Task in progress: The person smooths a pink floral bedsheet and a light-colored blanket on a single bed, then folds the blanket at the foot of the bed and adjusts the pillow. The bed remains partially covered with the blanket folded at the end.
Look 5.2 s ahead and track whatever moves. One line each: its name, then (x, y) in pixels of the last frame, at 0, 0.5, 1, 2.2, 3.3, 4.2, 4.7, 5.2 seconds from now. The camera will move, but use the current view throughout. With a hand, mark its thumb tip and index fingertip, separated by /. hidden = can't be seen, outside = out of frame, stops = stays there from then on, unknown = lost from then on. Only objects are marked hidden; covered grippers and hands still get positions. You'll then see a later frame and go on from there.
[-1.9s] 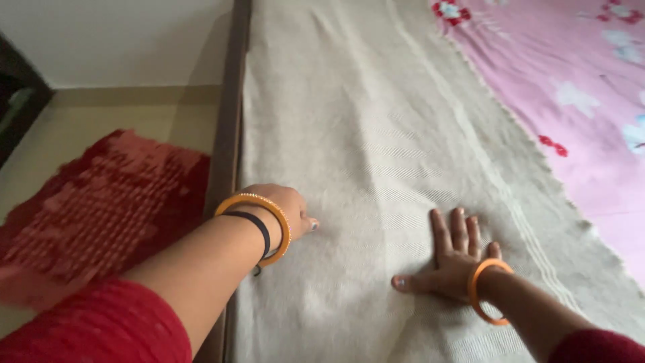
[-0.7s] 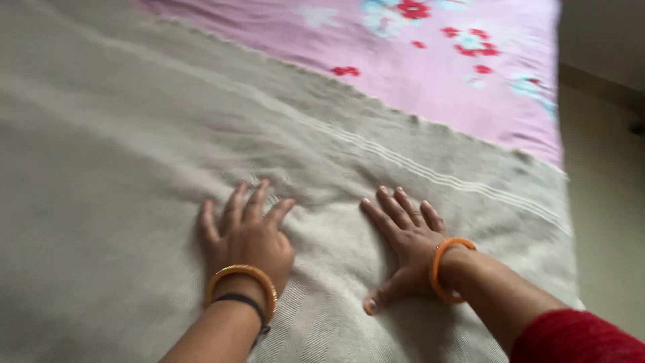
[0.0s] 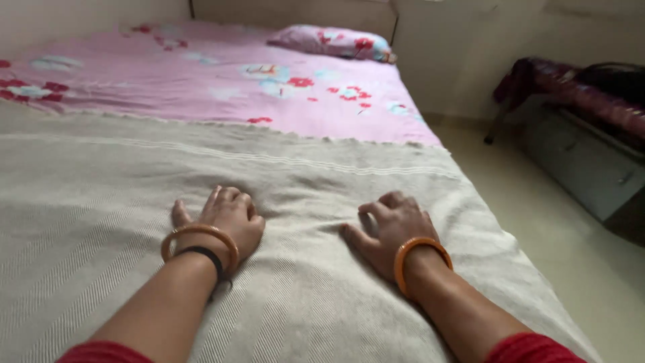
beige woven blanket: (242, 227) (210, 212) (244, 229) (232, 230) (178, 231) (185, 223) (194, 232) (85, 267)
left hand: (256, 221)/(251, 201) (295, 226)/(288, 207) (304, 223)/(284, 201) (413, 250)/(399, 192) outside outside/(319, 234) outside/(208, 248) outside
right hand: (345, 231)/(367, 215) (346, 278)/(348, 232) (442, 243)/(467, 222) (468, 239)/(484, 213) (439, 249)/(436, 231) (335, 246)/(355, 211) (334, 240)/(343, 212) (342, 233)/(337, 214)

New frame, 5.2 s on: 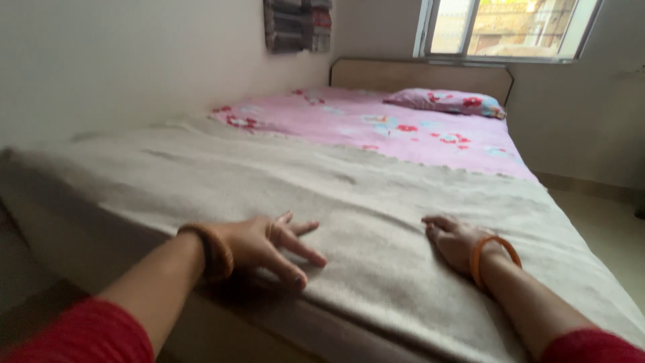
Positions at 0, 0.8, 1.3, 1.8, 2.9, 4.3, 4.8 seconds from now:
beige woven blanket: (292, 207) (271, 203) (288, 198) (289, 190) (297, 196) (187, 167) (204, 167)
left hand: (299, 288)/(322, 263) (345, 292)/(350, 278) (380, 308)/(388, 303) (377, 313)/(396, 259) (304, 266)/(307, 209) (174, 238)/(220, 186) (144, 227)/(178, 164)
right hand: (428, 228)/(425, 219) (426, 225)/(430, 217) (418, 221)/(424, 216) (419, 217)/(425, 213) (317, 234)/(328, 208) (194, 247)/(235, 189) (217, 261)/(205, 190)

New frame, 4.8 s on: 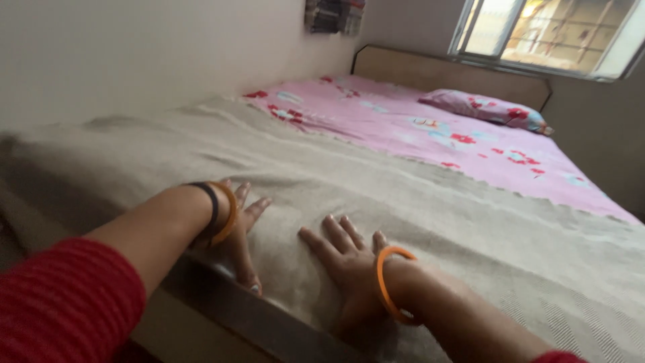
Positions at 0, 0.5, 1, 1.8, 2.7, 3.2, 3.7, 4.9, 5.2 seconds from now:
beige woven blanket: (312, 207) (336, 194) (328, 183) (304, 178) (249, 163) (220, 144) (200, 153) (206, 143) (230, 163)
left hand: (246, 294)/(265, 195) (255, 282)/(273, 198) (213, 256)/(252, 186) (187, 248)/(233, 210) (154, 160)/(143, 154) (122, 144)/(119, 141) (94, 121)/(74, 119) (173, 124)/(184, 117) (249, 158)/(248, 145)
right hand: (341, 343)/(307, 236) (305, 255)/(321, 200) (283, 248)/(291, 189) (251, 211)/(274, 185) (184, 231)/(174, 174) (86, 179)/(120, 144) (211, 140)/(236, 148) (223, 133)/(249, 125) (290, 163)/(316, 155)

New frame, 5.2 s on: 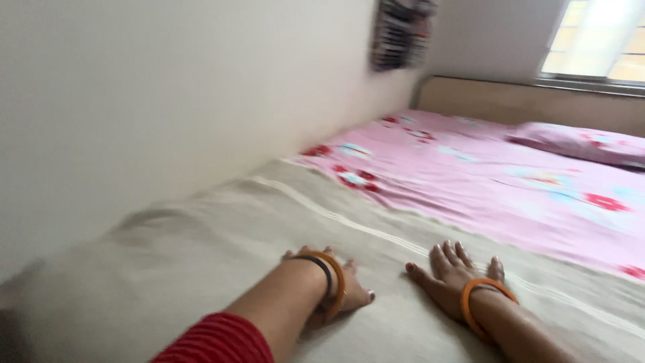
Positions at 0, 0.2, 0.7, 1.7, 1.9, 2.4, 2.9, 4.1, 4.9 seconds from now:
beige woven blanket: (322, 277) (350, 290) (421, 333) (461, 317) (495, 319) (595, 347) outside outside outside
left hand: (368, 300)/(354, 259) (378, 335)/(418, 296) (426, 305)/(431, 276) (509, 321)/(517, 286) (484, 299)/(469, 263) (563, 287)/(531, 267) outside outside/(644, 302) (641, 336)/(619, 300)
right hand: (407, 270)/(436, 247) (488, 287)/(524, 264) (502, 339)/(533, 298) (488, 324)/(494, 280) (503, 326)/(514, 287) outside outside outside outside

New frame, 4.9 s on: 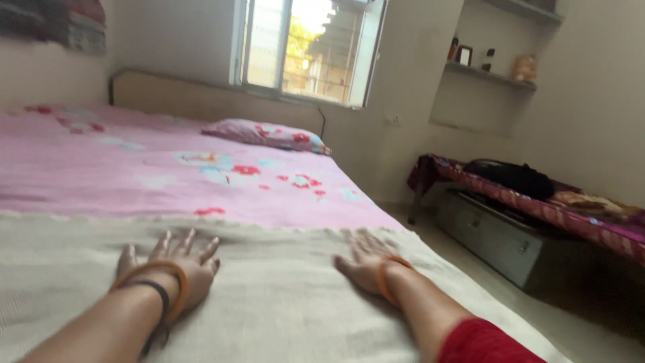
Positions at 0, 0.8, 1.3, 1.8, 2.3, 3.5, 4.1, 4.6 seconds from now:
beige woven blanket: (252, 292) (279, 272) (252, 266) (259, 265) (264, 263) (255, 272) (236, 242) (228, 247)
left hand: (214, 266)/(214, 241) (276, 243)/(283, 226) (212, 205)/(205, 195) (220, 201)/(208, 194) (218, 206)/(207, 200) (229, 202)/(224, 198) (248, 210)/(241, 195) (259, 208)/(252, 195)
right hand: (337, 258)/(355, 234) (343, 245)/(356, 223) (317, 240)/(333, 218) (320, 227)/(339, 213) (415, 232)/(437, 242) (268, 240)/(297, 219) (272, 219)/(309, 205) (275, 218)/(311, 203)

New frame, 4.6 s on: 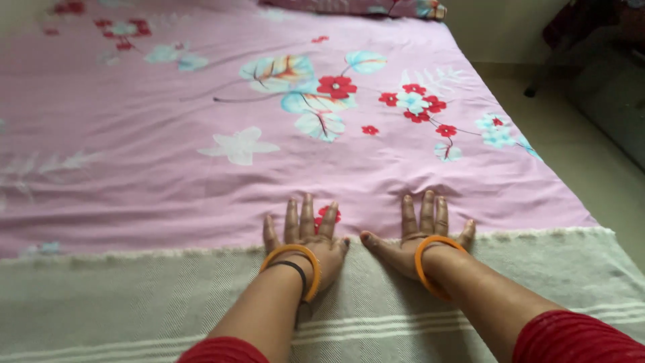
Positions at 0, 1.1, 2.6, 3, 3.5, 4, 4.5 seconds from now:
beige woven blanket: (312, 308) outside outside (387, 316) (495, 337) (511, 317) (459, 294)
left hand: (343, 240)/(329, 202) (13, 188)/(4, 154) (12, 240)/(20, 211) (358, 281)/(351, 235) outside/(576, 312) outside/(543, 271) (542, 326)/(521, 236)
right hand: (362, 241)/(407, 198) (187, 199)/(212, 145) (236, 229)/(249, 200) (473, 301)/(515, 262) outside outside outside/(640, 316)

